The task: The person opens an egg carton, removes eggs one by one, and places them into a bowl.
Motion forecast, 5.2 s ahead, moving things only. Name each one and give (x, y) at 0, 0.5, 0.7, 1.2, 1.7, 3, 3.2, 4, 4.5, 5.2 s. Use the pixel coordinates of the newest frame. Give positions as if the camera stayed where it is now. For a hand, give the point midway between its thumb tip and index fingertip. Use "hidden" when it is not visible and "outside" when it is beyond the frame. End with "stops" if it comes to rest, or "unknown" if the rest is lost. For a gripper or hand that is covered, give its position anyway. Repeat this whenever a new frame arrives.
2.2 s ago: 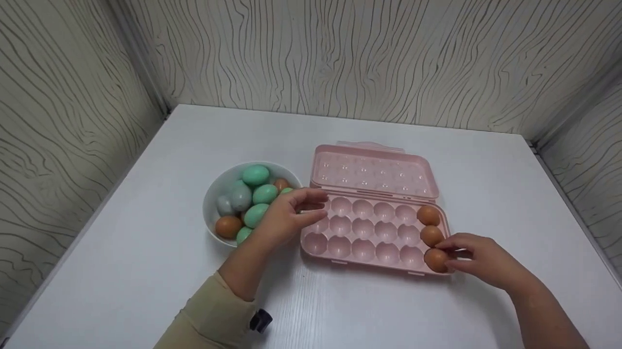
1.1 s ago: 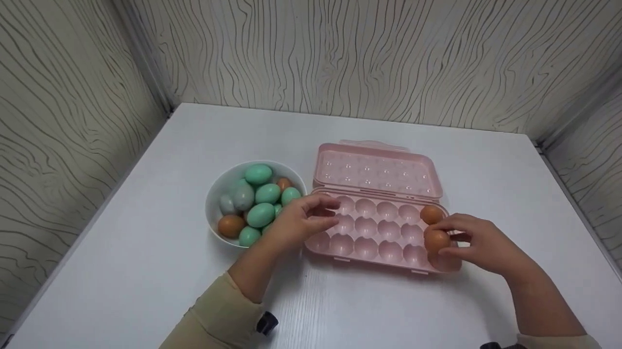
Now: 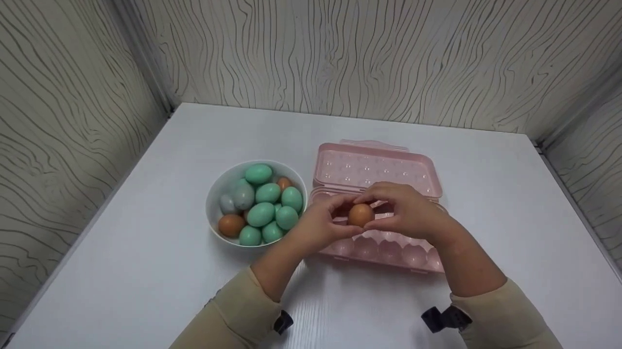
brown egg: (361, 215) (354, 210) (351, 207) (315, 191) (263, 188) (237, 207) (238, 207) (237, 215) stops
left hand: (373, 223) (369, 219) (366, 217) (329, 200) (277, 196) (250, 214) (249, 213) (245, 208) (260, 195) (314, 199)
right hand: (366, 224) (359, 218) (360, 214) (371, 211) (378, 210) (390, 210) (390, 210) (417, 211) (447, 221) (442, 238)

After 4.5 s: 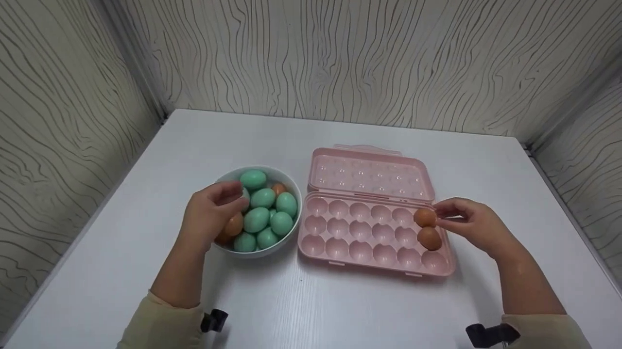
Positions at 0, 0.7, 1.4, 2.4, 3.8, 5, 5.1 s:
brown egg: (429, 238) (429, 238) (430, 237) (385, 219) (319, 201) (264, 229) (266, 230)
left hand: (255, 201) (309, 204) (331, 216) (368, 229) (332, 210) (279, 238) (279, 239)
right hand: (440, 224) (435, 241) (434, 246) (391, 227) (385, 216) (407, 211) (407, 211)

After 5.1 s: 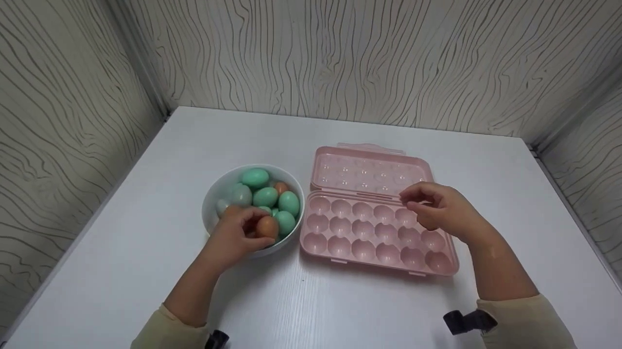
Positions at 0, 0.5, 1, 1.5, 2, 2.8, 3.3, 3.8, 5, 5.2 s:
brown egg: (428, 219) (428, 219) (428, 219) (428, 219) (428, 219) (427, 218) (420, 208) (378, 209) (326, 209) (304, 198)
left hand: (281, 238) (284, 237) (278, 234) (273, 227) (292, 216) (320, 214) (341, 223) (356, 224) (340, 218) (317, 206)
right hand: (410, 211) (411, 212) (417, 211) (434, 211) (438, 218) (433, 225) (424, 215) (384, 217) (367, 222) (372, 220)

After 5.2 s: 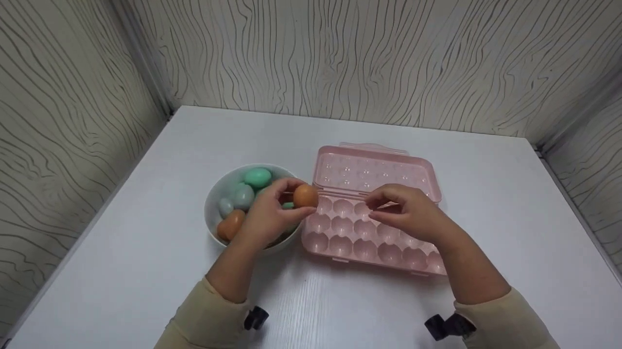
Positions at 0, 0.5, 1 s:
brown egg: (305, 198) (247, 188) (221, 197)
left hand: (319, 206) (262, 195) (235, 203)
right hand: (374, 220) (383, 213) (395, 211)

